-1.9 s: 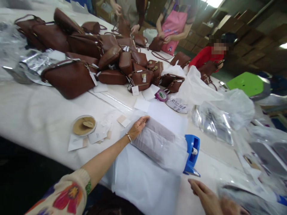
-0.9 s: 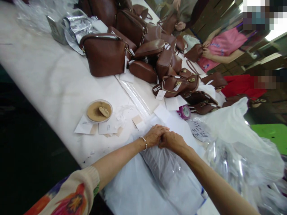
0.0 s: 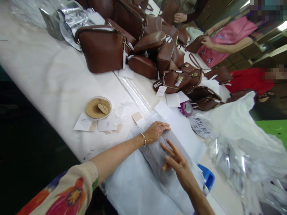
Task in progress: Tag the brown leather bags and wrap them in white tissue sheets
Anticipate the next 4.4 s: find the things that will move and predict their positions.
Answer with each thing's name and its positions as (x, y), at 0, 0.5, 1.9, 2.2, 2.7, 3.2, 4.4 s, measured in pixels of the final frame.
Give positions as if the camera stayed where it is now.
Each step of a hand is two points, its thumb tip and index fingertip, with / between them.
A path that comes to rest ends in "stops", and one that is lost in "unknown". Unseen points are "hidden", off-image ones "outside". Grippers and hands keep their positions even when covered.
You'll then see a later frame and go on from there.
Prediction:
left hand: (164, 131)/(171, 131) (164, 131)/(172, 131) (169, 142)/(172, 131) (170, 142)/(172, 131) (168, 133)/(172, 129) (165, 128)/(167, 123) (165, 134)/(167, 128)
right hand: (168, 156)/(168, 141) (171, 157)/(170, 144) (200, 143)/(194, 141) (178, 129)/(174, 126) (221, 203)/(216, 204) (208, 214)/(199, 207) outside

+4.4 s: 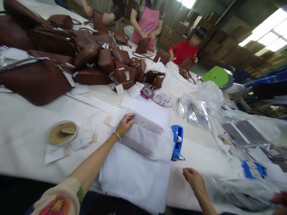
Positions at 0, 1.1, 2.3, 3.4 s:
left hand: (133, 121)/(134, 115) (133, 122)/(135, 117) (133, 122)/(135, 116) (131, 149)/(132, 152)
right hand: (183, 168)/(185, 171) (138, 129)/(136, 128) (139, 116)/(141, 112) (155, 130)/(159, 122)

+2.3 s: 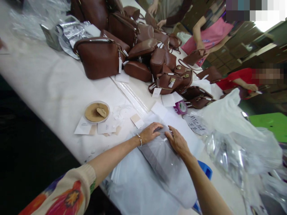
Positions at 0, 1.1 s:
brown leather bag wrapped in white tissue: (165, 158) (166, 151)
left hand: (160, 134)/(165, 128) (151, 164)/(149, 166)
right hand: (169, 131)/(170, 126) (186, 158)/(190, 150)

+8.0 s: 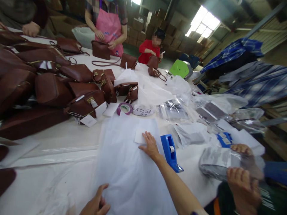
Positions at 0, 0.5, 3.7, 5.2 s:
brown leather bag wrapped in white tissue: (191, 134) (191, 134) hidden (183, 127)
small white square sheet: (141, 137) (143, 133) (139, 127) (139, 127)
left hand: (110, 204)/(108, 187) (126, 144)/(125, 135) (125, 133)/(123, 125) unknown

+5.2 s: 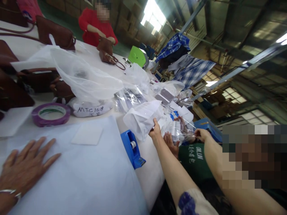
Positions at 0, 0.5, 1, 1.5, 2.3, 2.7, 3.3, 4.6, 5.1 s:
brown leather bag wrapped in white tissue: (143, 118) (145, 122) stops
small white square sheet: (87, 135) (87, 135) (87, 135) (87, 137) (79, 202) (84, 196) (80, 209) hidden (87, 204)
right hand: (153, 117)/(149, 118) (149, 122)/(147, 123) unknown

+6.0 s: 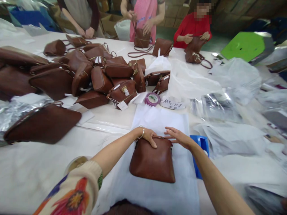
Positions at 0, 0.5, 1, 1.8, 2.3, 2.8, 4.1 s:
brown leather bag: (152, 160) (153, 154) (168, 153) (160, 180) (167, 152) (157, 140) hidden
left hand: (156, 149)/(157, 142) (142, 138)/(139, 132) (156, 141)/(149, 127) (145, 132)/(148, 130) (145, 123)/(146, 119) (141, 127)/(150, 134) (147, 132)/(149, 132)
right hand: (167, 129)/(164, 128) (167, 148)/(167, 143) (180, 144)/(175, 144) (174, 187)/(177, 171) (184, 150)/(182, 144) (184, 156)/(184, 151) unknown

